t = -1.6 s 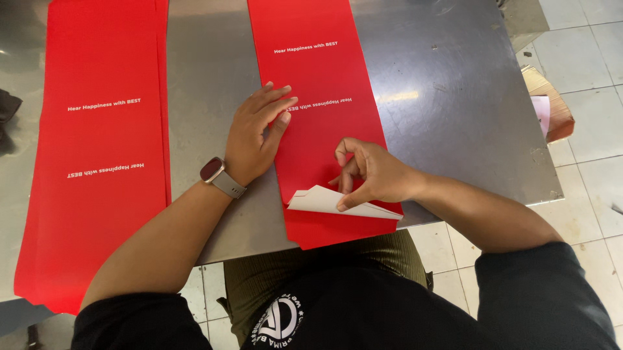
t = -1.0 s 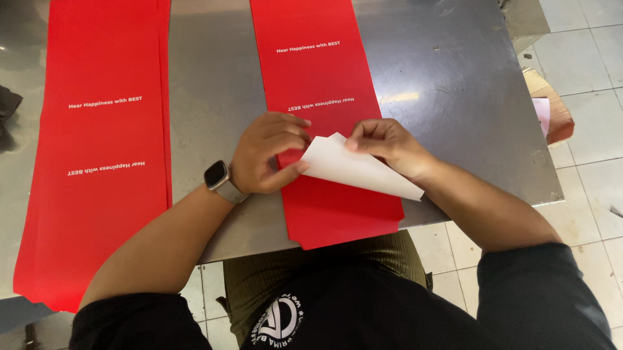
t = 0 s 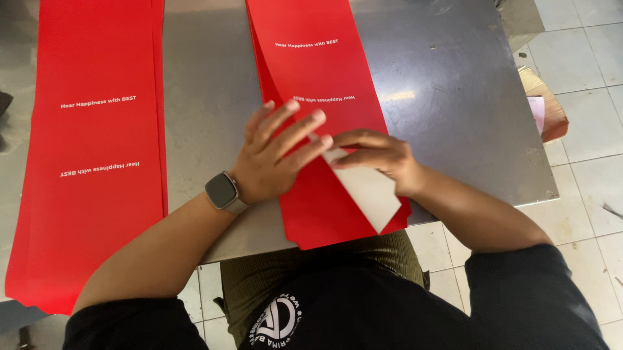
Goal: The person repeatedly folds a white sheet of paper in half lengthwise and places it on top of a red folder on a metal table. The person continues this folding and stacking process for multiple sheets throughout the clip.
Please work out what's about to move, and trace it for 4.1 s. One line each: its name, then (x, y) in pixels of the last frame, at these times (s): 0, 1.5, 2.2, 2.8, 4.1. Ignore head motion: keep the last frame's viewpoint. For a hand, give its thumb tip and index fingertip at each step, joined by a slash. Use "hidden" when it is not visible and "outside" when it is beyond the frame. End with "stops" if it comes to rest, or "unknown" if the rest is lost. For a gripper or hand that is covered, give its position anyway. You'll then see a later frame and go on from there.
red and white paper sheet: (315, 74) (369, 129) (346, 141) (343, 156) (321, 70)
left hand: (314, 153)/(330, 139) (254, 95)/(247, 71) (284, 129)/(273, 97) (294, 151)/(271, 106) (290, 117)/(296, 99)
right hand: (341, 168)/(337, 165) (391, 224)/(389, 231) (378, 254)/(381, 271) (387, 240)/(382, 263) (383, 142)/(377, 137)

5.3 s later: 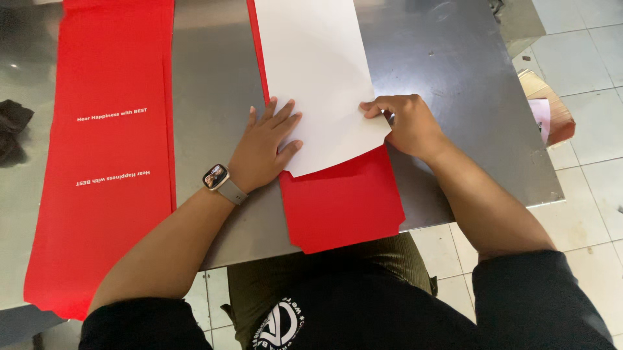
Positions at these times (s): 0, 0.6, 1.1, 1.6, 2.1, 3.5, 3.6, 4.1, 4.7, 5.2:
red and white paper sheet: (313, 58) (312, 41) (304, 29) (297, 6) (297, 6) (297, 6) (297, 6) (297, 6) hidden hidden
red and white paper sheet: (343, 202) (343, 202) (343, 202) (343, 202) (343, 202) (313, 84) (312, 84) (318, 87) (324, 93) (327, 104)
left hand: (299, 141)/(301, 117) (296, 136)/(301, 115) (296, 137)/(301, 115) (297, 135)/(301, 114) (296, 138)/(301, 115) (312, 203)/(317, 197) (317, 211)/(326, 207) (337, 218)/(343, 210) (345, 220)/(352, 217) (332, 210)/(342, 177)
right hand: (374, 121)/(371, 115) (381, 119)/(370, 115) (372, 119)/(367, 118) (368, 123)/(365, 121) (335, 246)/(311, 187) (348, 178)/(342, 184) (335, 179)/(320, 169) (325, 191)/(308, 188) (326, 184)/(327, 186) (368, 175)/(357, 151)

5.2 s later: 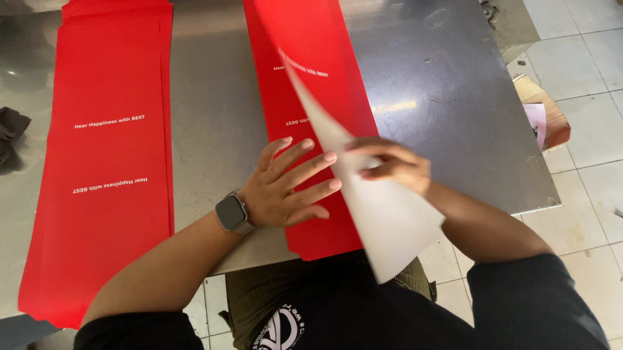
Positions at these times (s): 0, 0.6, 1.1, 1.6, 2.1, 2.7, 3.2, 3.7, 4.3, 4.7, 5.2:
red and white paper sheet: (326, 112) (319, 112) (326, 94) (317, 83) (316, 76) stops
left hand: (332, 217)/(341, 184) (326, 222)/(341, 180) (276, 138)/(307, 121) (284, 135)/(299, 121) (282, 138)/(303, 129) (282, 140)/(300, 128) stops
right hand: (367, 181)/(356, 158) (400, 127)/(405, 124) (387, 115)/(392, 116) (377, 125)/(378, 120) (374, 131)/(376, 122) (374, 134)/(377, 121) (374, 139)/(376, 123) stops

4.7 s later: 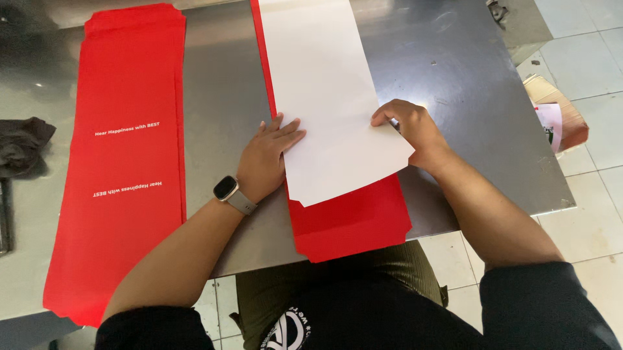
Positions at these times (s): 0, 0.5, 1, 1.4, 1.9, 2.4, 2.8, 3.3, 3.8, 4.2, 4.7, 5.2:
red and white paper sheet: (322, 85) (322, 84) (322, 82) (323, 80) (321, 80) (322, 80) (321, 71) (319, 58) (316, 48) (314, 40) (308, 19) (308, 19)
right hand: (376, 144)/(378, 127) (375, 143)/(377, 126) (375, 142)/(377, 124) (373, 140)/(373, 121) (374, 142)/(373, 120) (374, 142)/(370, 122) (375, 137)/(367, 115) (394, 125)/(367, 114) (380, 122)/(367, 117) (373, 119)/(367, 118) (371, 127)/(367, 118) (344, 268)/(304, 199)

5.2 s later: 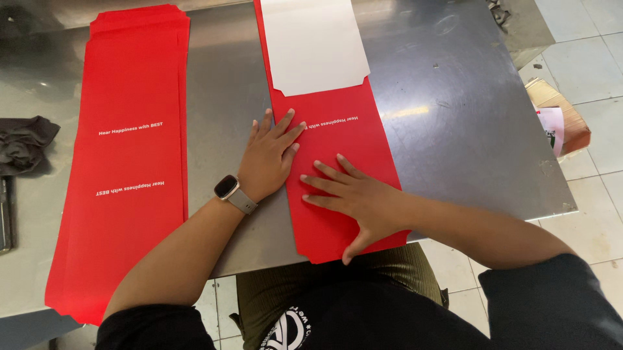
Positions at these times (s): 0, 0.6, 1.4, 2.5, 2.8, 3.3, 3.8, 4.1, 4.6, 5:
red and white paper sheet: (325, 105) (323, 99) (323, 98) (334, 113) (337, 114) (335, 115) (396, 108) (337, 119) (326, 93) (324, 83)
left hand: (295, 144)/(305, 126) (296, 144)/(304, 127) (330, 225)/(334, 217) (337, 219)/(348, 201) (315, 154)/(324, 126) (298, 141)/(293, 104) (293, 149)/(290, 100) (307, 142)/(270, 106) (304, 150)/(313, 140) (314, 160)/(321, 149)
right hand: (345, 269)/(305, 200) (341, 240)/(341, 232) (342, 186)/(320, 172) (341, 207)/(334, 201) (338, 206)/(335, 212) (345, 197)/(349, 199) (496, 151)/(496, 125) (414, 141)/(421, 140) (392, 148)/(387, 143) (382, 150)/(378, 138)

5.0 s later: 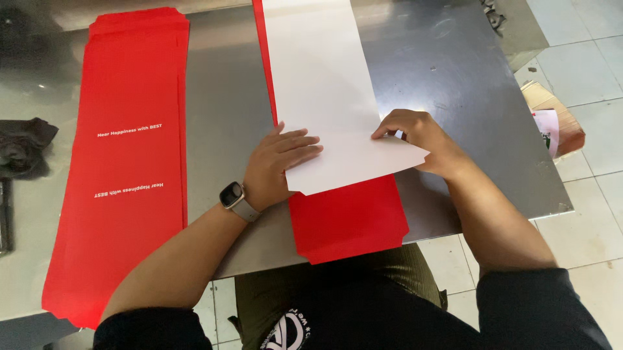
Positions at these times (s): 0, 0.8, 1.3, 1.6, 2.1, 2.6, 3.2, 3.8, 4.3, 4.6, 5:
left hand: (314, 161)/(321, 150) (305, 167)/(319, 149) (303, 165)/(318, 149) (303, 167)/(318, 150) (301, 166)/(318, 149) (303, 167)/(317, 150) (306, 167)/(316, 148) (305, 162)/(315, 144) stops
right hand: (382, 152)/(378, 140) (383, 162)/(372, 132) (385, 165)/(373, 135) (383, 167)/(373, 135) (383, 166)/(373, 135) (382, 162)/(374, 137) (386, 162)/(371, 132) (387, 158)/(371, 132) (384, 159)/(371, 133) (391, 155)/(374, 132) (401, 155)/(371, 133)

